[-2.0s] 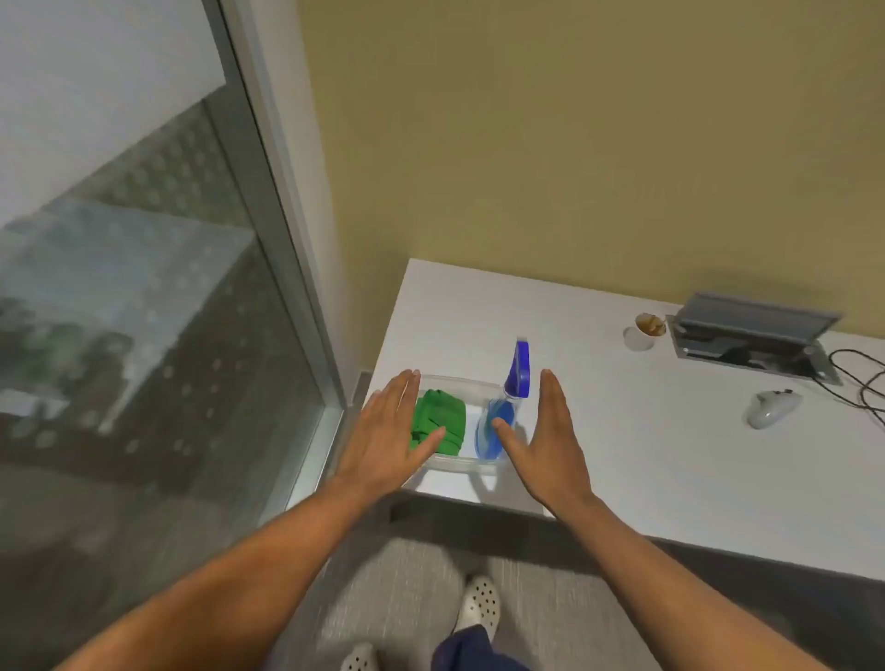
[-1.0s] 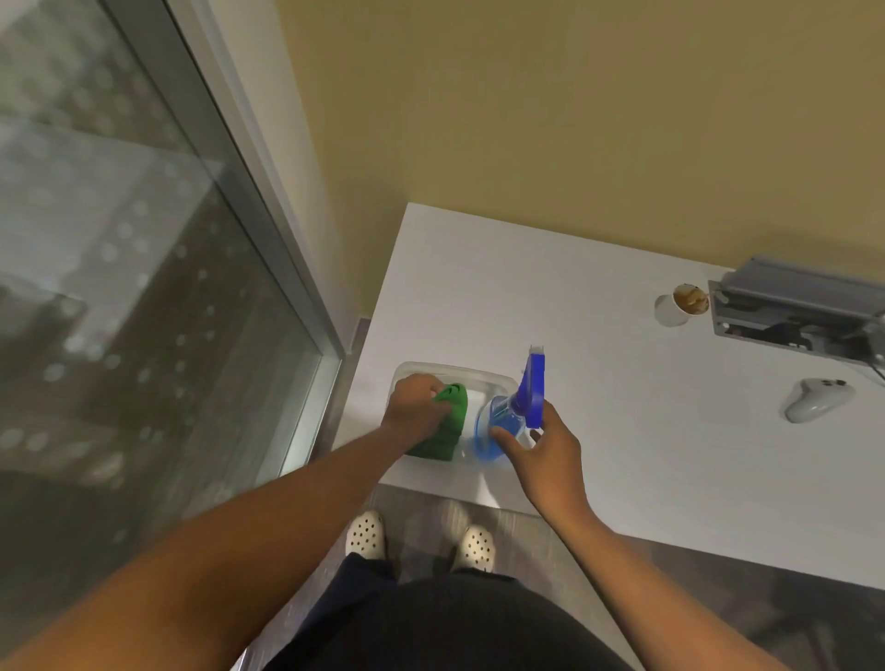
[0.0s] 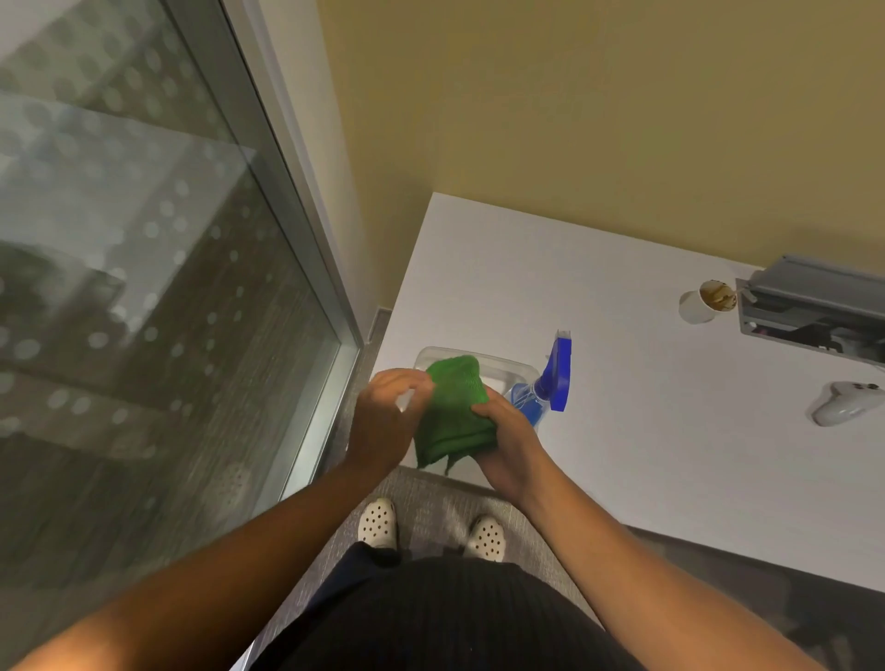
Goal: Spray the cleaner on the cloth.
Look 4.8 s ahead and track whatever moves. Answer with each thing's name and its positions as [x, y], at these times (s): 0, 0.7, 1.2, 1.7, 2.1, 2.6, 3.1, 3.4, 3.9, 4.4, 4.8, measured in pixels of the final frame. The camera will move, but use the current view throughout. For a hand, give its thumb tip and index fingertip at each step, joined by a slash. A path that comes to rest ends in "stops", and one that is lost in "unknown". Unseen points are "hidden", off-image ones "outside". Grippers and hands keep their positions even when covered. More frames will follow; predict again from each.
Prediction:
green cloth: [454, 411] [453, 386] [451, 387] [454, 385] [444, 385] [442, 367] [448, 298] [453, 295] stops
blue spray bottle: [536, 393] [536, 393] [536, 393] [536, 393] [536, 393] [523, 375] [518, 421] [509, 428] [526, 420] [522, 447] [528, 450]
left hand: [424, 383]/[429, 384] [443, 377]/[454, 370] [430, 351]/[461, 360] [441, 353]/[470, 368] [428, 351]/[455, 359] [421, 331]/[454, 341] [424, 269]/[468, 279] [434, 268]/[476, 278] [426, 264]/[474, 274] stops
right hand: [470, 403]/[456, 389] [470, 404]/[468, 385] [468, 416]/[469, 384] [475, 414]/[472, 387] [514, 418]/[545, 394] [510, 331]/[535, 297] [464, 330]/[481, 350] [467, 339]/[469, 349] [495, 320]/[506, 344] [472, 352]/[488, 378] [483, 353]/[498, 385]

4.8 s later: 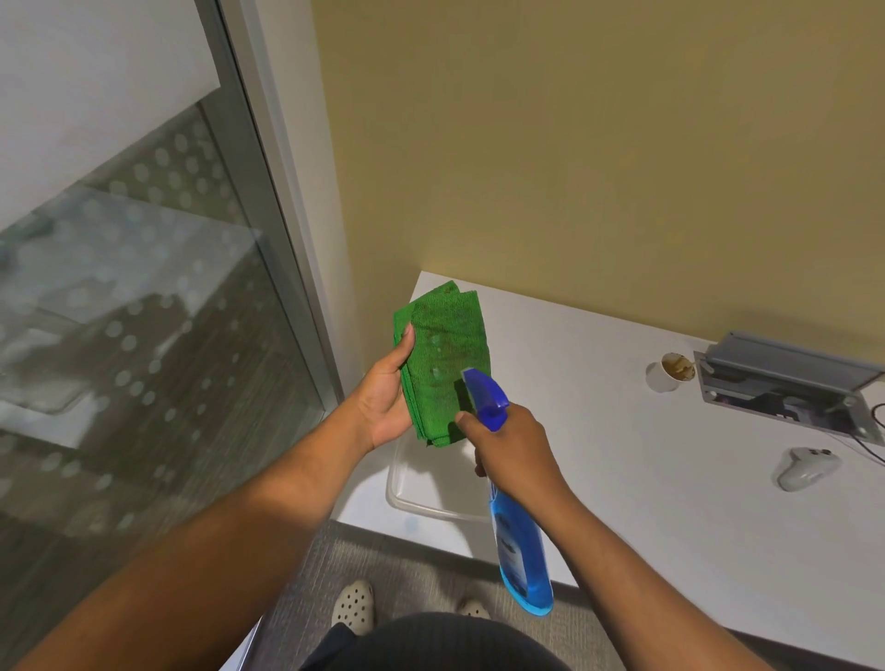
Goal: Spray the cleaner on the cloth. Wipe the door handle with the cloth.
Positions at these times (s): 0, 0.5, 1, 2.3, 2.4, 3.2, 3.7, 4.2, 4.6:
green cloth: [442, 362] [444, 369] [445, 361] [418, 389] [419, 391] [421, 400] [428, 410] [414, 439] [399, 455]
blue spray bottle: [510, 510] [513, 504] [505, 546] [528, 440] [519, 449] [510, 470] [515, 467] [525, 466] [525, 466]
left hand: [416, 331]/[458, 342] [419, 337]/[459, 348] [413, 331]/[453, 342] [383, 356]/[426, 362] [384, 357]/[426, 364] [386, 367]/[423, 375] [397, 371]/[436, 384] [405, 385]/[427, 399] [375, 399]/[410, 405]
right hand: [468, 416]/[481, 446] [471, 406]/[485, 434] [449, 447]/[467, 475] [516, 398]/[522, 427] [506, 401]/[514, 434] [495, 436]/[507, 458] [501, 467]/[539, 458] [475, 451]/[454, 428] [426, 387]/[428, 337]

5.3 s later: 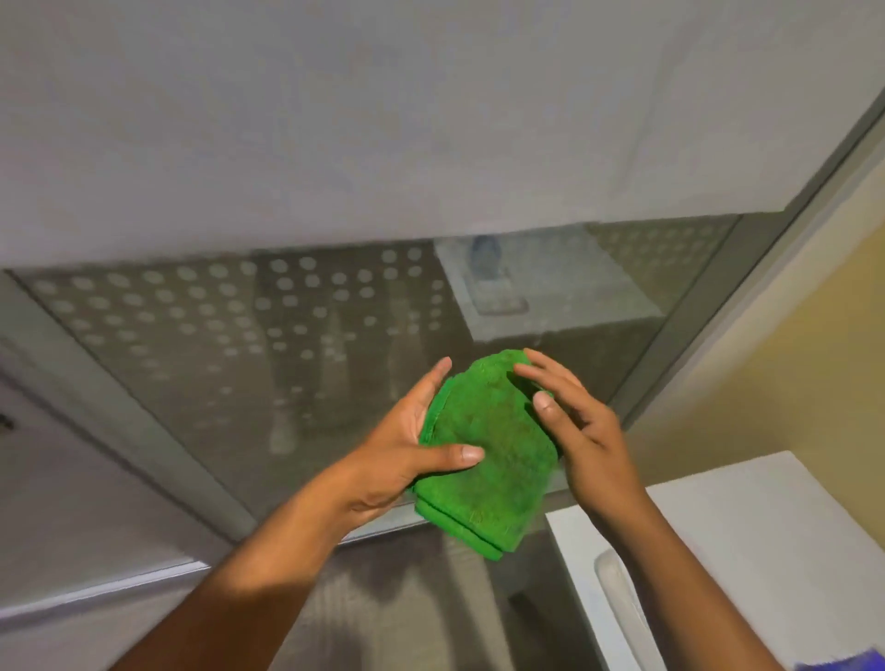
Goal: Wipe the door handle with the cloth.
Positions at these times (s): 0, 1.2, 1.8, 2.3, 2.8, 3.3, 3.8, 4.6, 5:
green cloth: [487, 450] outside outside outside outside outside outside outside outside
left hand: [465, 464]/[446, 369] outside outside outside outside outside outside outside outside
right hand: [522, 393]/[503, 372] outside outside outside outside outside outside outside outside

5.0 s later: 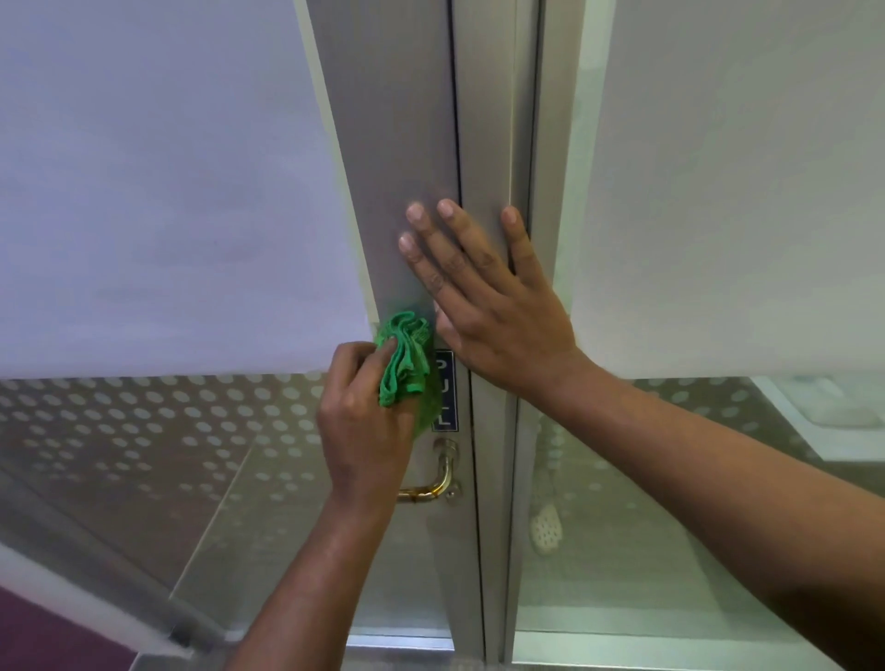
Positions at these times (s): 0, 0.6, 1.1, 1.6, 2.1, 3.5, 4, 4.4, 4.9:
green cloth: [409, 365] [403, 389] [410, 368] [404, 364] [420, 412] [344, 475] [472, 481] [394, 470] [383, 460]
left hand: [401, 386]/[392, 351] [401, 412]/[389, 377] [405, 378]/[393, 346] [397, 374]/[387, 344] [413, 432]/[407, 394] [351, 490]/[329, 450] [442, 496]/[458, 462] [372, 490]/[379, 463] [366, 462]/[360, 463]

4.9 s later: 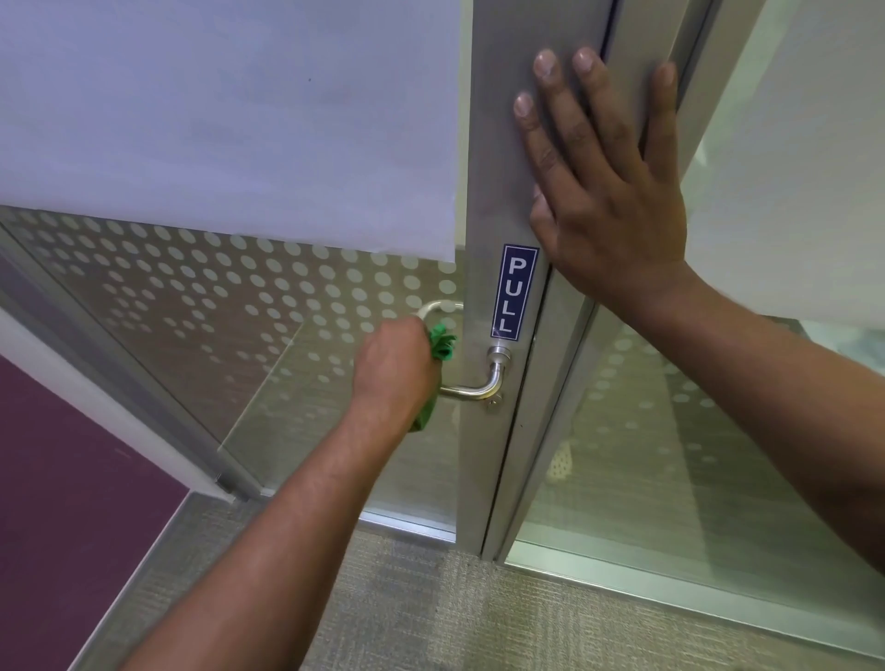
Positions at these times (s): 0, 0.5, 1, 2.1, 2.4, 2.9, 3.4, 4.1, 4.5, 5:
green cloth: [438, 354] [420, 354] [412, 380] [462, 366] [518, 379] [546, 404] [537, 405] [393, 393] [415, 432] [423, 421]
left hand: [422, 352]/[416, 353] [413, 343]/[407, 345] [403, 349]/[389, 355] [456, 373]/[457, 361] [484, 388]/[499, 370] [493, 424]/[508, 418] [481, 419]/[503, 410] [385, 366]/[383, 368] [408, 410]/[423, 401] [434, 403]/[437, 398]

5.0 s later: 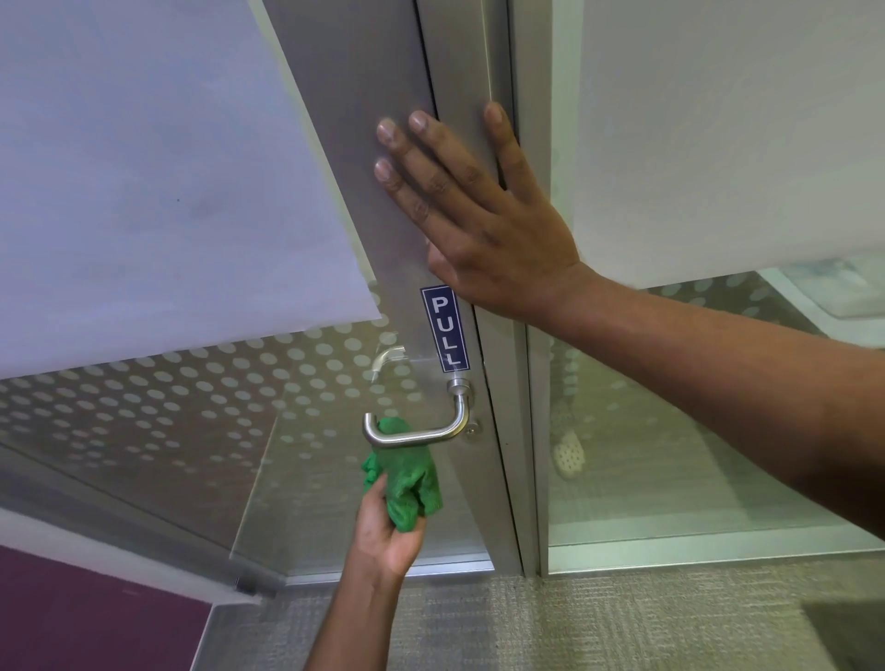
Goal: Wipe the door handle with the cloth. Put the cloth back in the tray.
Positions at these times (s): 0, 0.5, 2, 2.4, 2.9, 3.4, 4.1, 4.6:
green cloth: [404, 476] [474, 465] [490, 420] [487, 442] [386, 422] [397, 438] [679, 532] outside
left hand: [409, 456]/[412, 447] [475, 455]/[481, 446] [454, 440]/[470, 413] [462, 476]/[478, 459] [365, 454]/[383, 425] [378, 464]/[393, 455] [671, 480]/[688, 470] outside
right hand: [454, 203]/[400, 136] [456, 206]/[400, 139] [456, 205]/[402, 136] [455, 206]/[400, 137] [461, 211]/[405, 141] [455, 258]/[421, 182] [732, 536]/[667, 510] outside

